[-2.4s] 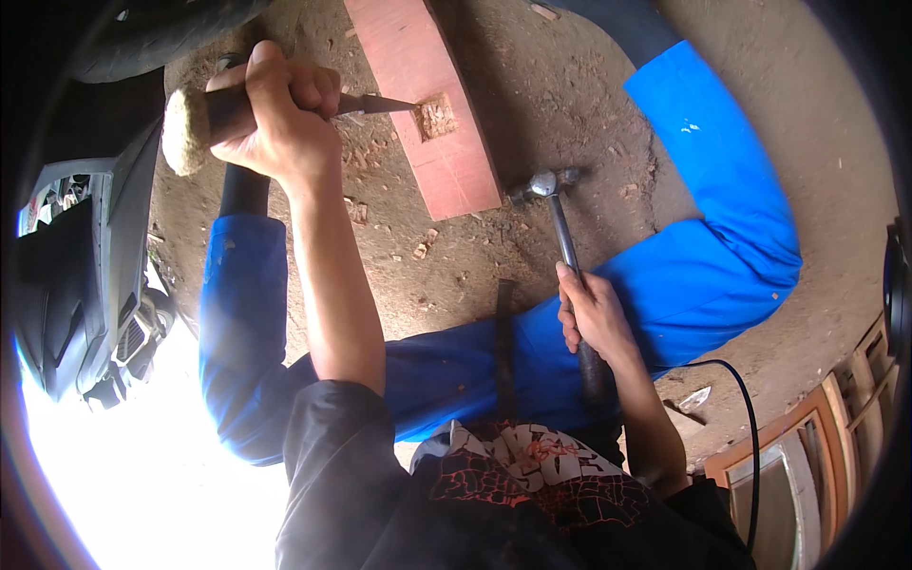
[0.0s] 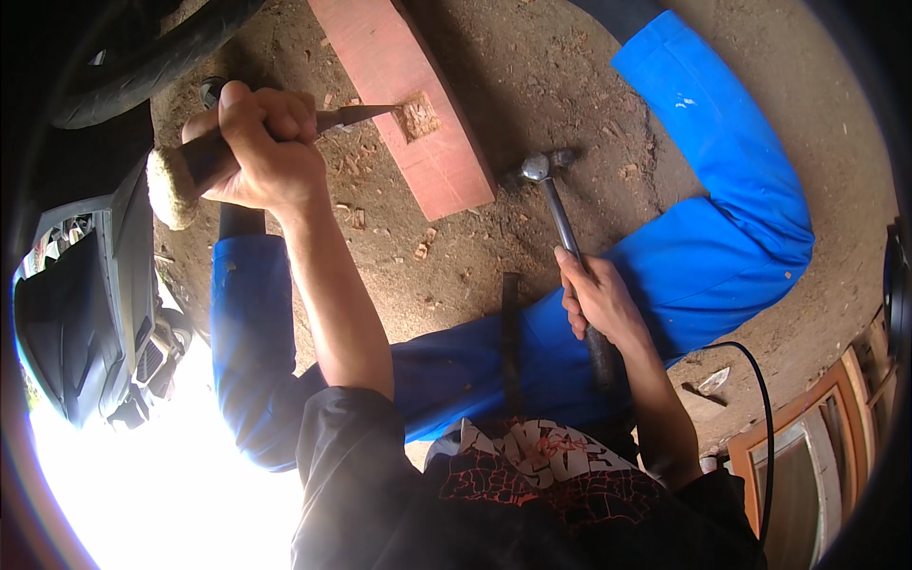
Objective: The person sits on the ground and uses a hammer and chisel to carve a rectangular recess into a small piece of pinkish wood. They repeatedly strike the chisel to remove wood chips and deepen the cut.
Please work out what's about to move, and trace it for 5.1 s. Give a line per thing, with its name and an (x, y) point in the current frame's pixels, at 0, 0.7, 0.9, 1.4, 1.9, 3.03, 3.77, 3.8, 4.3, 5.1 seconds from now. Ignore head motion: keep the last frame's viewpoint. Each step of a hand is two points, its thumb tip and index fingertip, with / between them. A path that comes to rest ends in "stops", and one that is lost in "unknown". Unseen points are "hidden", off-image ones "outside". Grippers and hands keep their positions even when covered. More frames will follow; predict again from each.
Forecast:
wood chisel with mushroomed brown handle: (274, 140) (265, 118) (284, 82) (350, 71) (357, 58) (370, 32) stops
ball-peen hammer with black grip: (571, 249) (589, 245) (619, 189) (286, 389) hidden hidden hidden hidden hidden hidden
left hand: (238, 88)/(249, 129) (256, 56)/(288, 71) (287, 40)/(287, 48) (349, 18)/(314, 22) (331, 6)/(305, 8) outside outside stops
right hand: (563, 252)/(571, 289) (582, 229)/(586, 269) (644, 166)/(621, 235) unknown

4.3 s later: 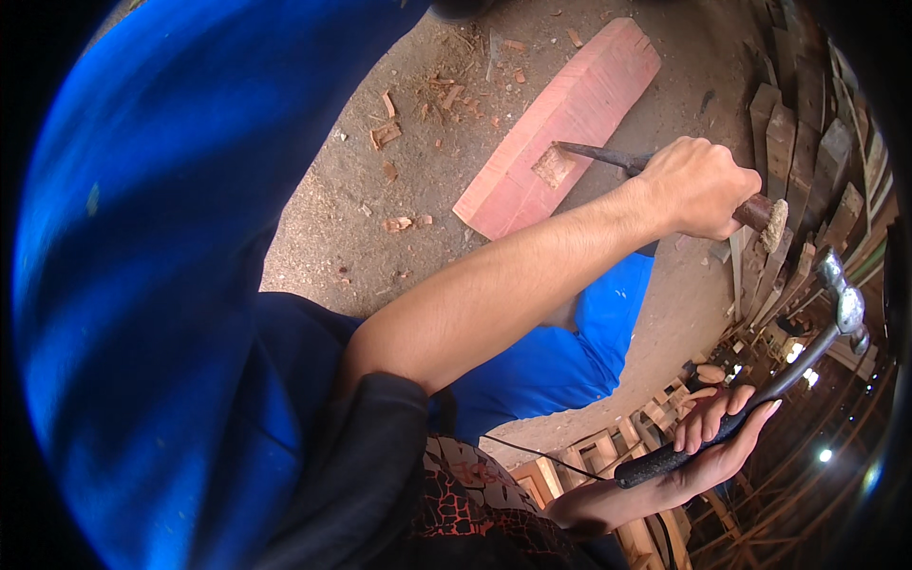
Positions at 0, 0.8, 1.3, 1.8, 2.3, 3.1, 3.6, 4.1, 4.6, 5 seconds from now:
wood chisel with mushroomed brown handle: (670, 178) (669, 180) (669, 183) (670, 184) (669, 184) (668, 190) (640, 241) (633, 229) (653, 128) (694, 161)
ball-peen hammer with black grip: (767, 395) (765, 392) (763, 390) (760, 389) (756, 384) (753, 384) (718, 392) (685, 378) (586, 314) (530, 296)
left hand: (726, 219)/(731, 197) (724, 220)/(730, 198) (723, 224)/(729, 203) (725, 225)/(730, 202) (724, 224)/(731, 203) (719, 239)/(730, 220) (674, 285)/(681, 278) (660, 273)/(673, 263) (674, 127)/(666, 113) (706, 173)/(699, 136)
right hand: (778, 409)/(737, 406) (774, 405)/(738, 394) (769, 404)/(743, 379) (769, 402)/(731, 395) (768, 399)/(726, 397) (763, 397)/(723, 398) (728, 404)/(686, 406) (687, 402)/(645, 400) (586, 315)/(561, 331) (528, 288)/(512, 311)

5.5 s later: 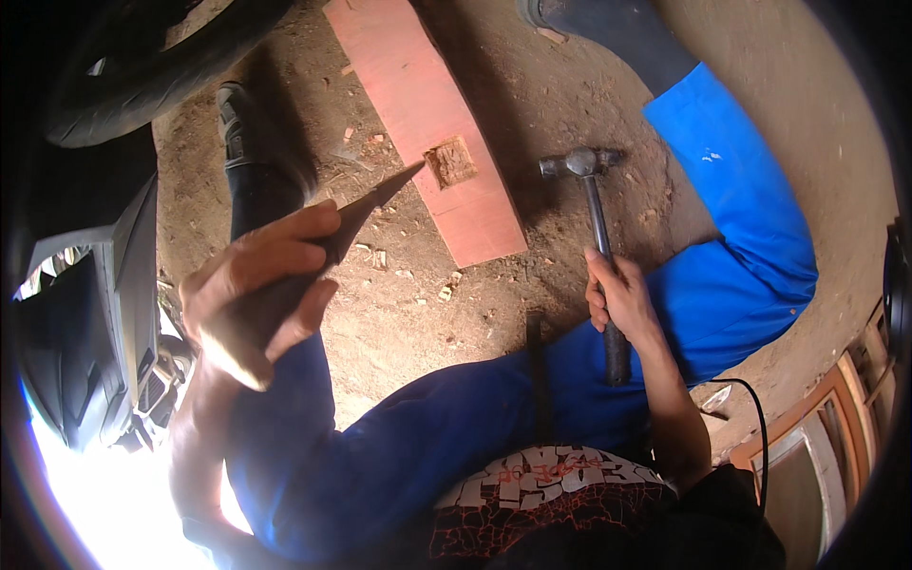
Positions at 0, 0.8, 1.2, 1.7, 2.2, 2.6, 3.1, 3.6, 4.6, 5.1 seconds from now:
wood chisel with mushroomed brown handle: (322, 254) (372, 232) (358, 234) (364, 224) (366, 223) (366, 220) (358, 217) (349, 215) (322, 156) (337, 135)
left hand: (332, 279)/(312, 246) (382, 289)/(354, 258) (379, 288)/(350, 259) (373, 287)/(344, 255) (373, 290)/(344, 249) (361, 290)/(341, 246) (362, 278)/(334, 239) (342, 258)/(315, 223) (341, 146)/(314, 102) (354, 130)/(327, 92)

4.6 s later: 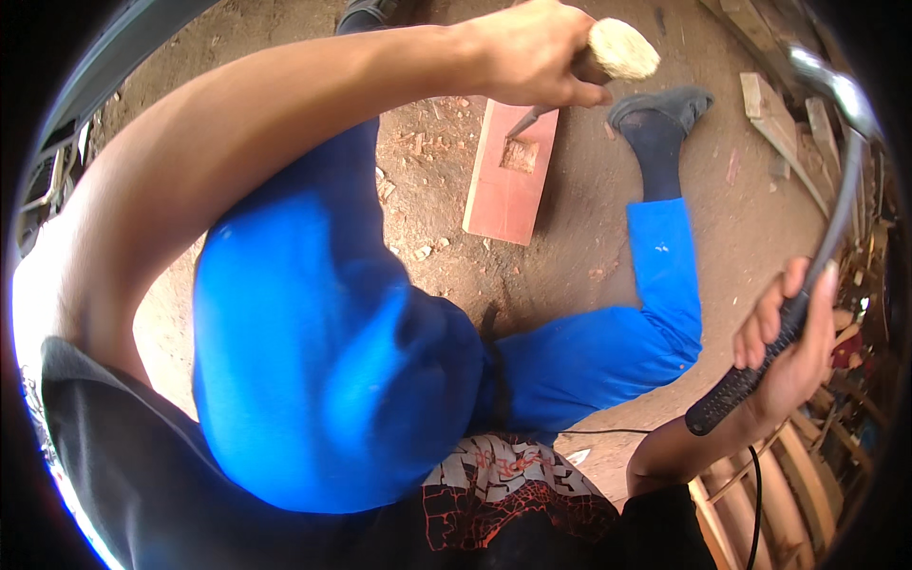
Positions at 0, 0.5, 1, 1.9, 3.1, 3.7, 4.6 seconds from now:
wood chisel with mushroomed brown handle: (570, 85) (574, 85) (574, 74) (575, 62) (591, 94) (498, 191) (595, 228)
ball-peen hammer with black grip: (819, 271) (838, 241) (843, 202) (856, 154) (811, 258) (549, 296) (557, 335)
left hand: (607, 98)/(601, 67) (612, 99)/(592, 66) (613, 80)/(584, 49) (616, 61)/(588, 35) (604, 110)/(595, 85) (499, 205)/(520, 184) (633, 260)/(637, 240)
right hand: (837, 282)/(794, 291) (852, 268)/(807, 287) (854, 220)/(814, 245) unknown

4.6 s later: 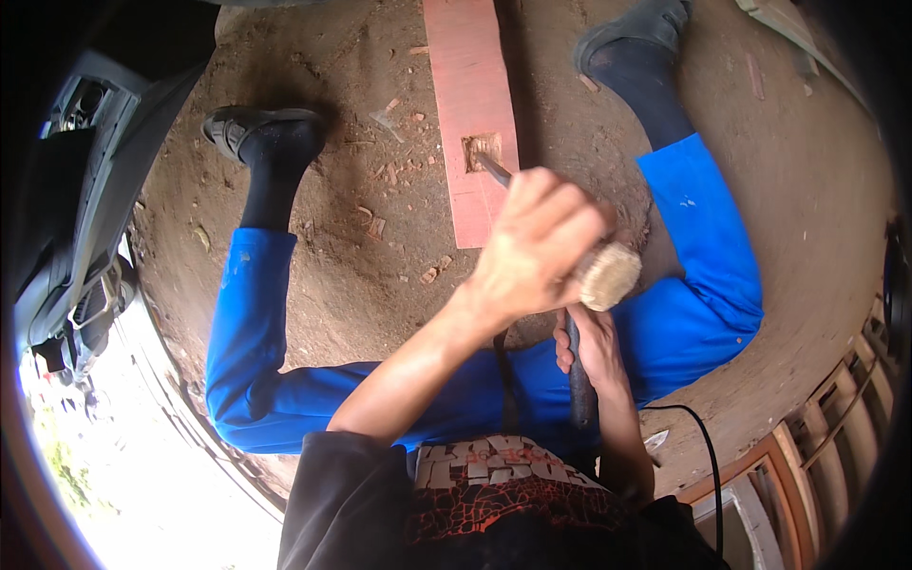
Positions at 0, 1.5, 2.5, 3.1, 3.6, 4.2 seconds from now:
wood chisel with mushroomed brown handle: (549, 224) (560, 217) (566, 187) (548, 166) (542, 151) (514, 151)
ball-peen hammer with black grip: (573, 335) (636, 238) (661, 353) (716, 383) (677, 361) (671, 330)
left hand: (612, 247)/(605, 223) (597, 224)/(571, 221) (592, 194)/(577, 183) (570, 170)/(559, 163) (564, 154)/(551, 151) (538, 168)/(525, 154)
right hand: (573, 294)/(563, 320) (604, 294)/(614, 272) (662, 372)/(630, 380) (719, 379)/(686, 380) (680, 348)/(644, 358) (668, 337)/(640, 359)

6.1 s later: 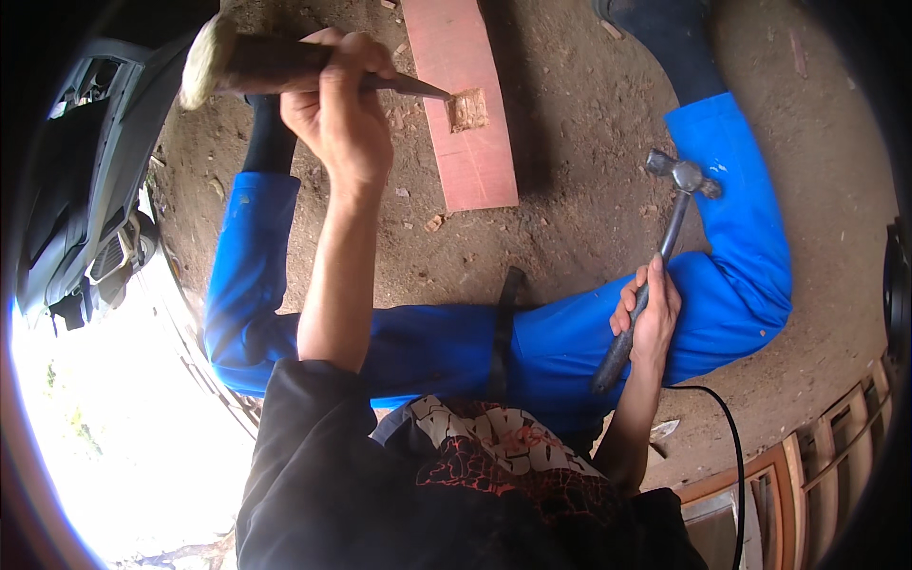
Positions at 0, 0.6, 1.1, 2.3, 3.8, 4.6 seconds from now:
wood chisel with mushroomed brown handle: (321, 68) (324, 84) (335, 93) (489, 51) (489, 80) (484, 73)
ball-peen hammer with black grip: (663, 256) (652, 253) hidden (856, 430) (815, 459) outside
left hand: (358, 51)/(361, 46) (365, 63)/(363, 58) (380, 74)/(373, 68) (537, 38)/(496, 28) (523, 66)/(486, 61) (519, 61)/(479, 53)

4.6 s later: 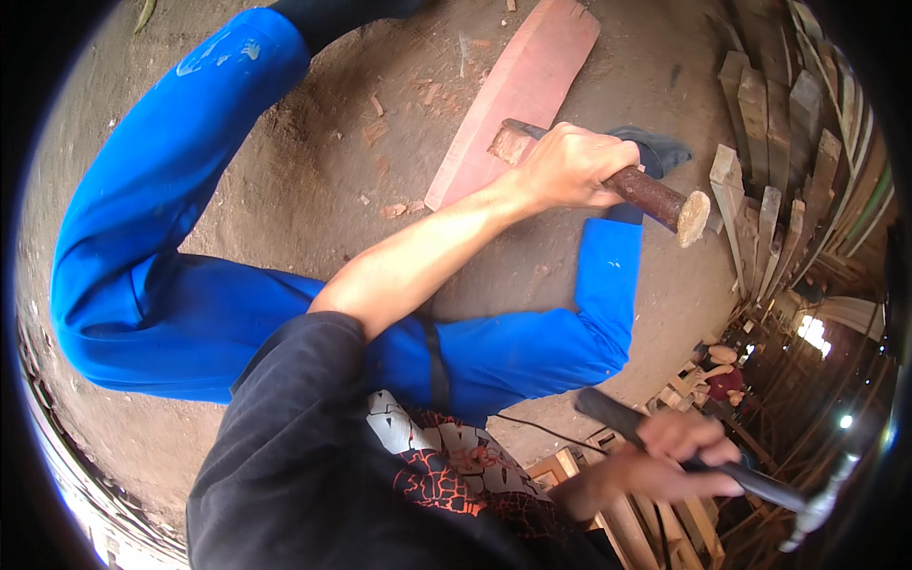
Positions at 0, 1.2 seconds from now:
ball-peen hammer with black grip: (712, 463) (673, 382)
right hand: (724, 474)/(689, 432) (668, 399)/(621, 388)

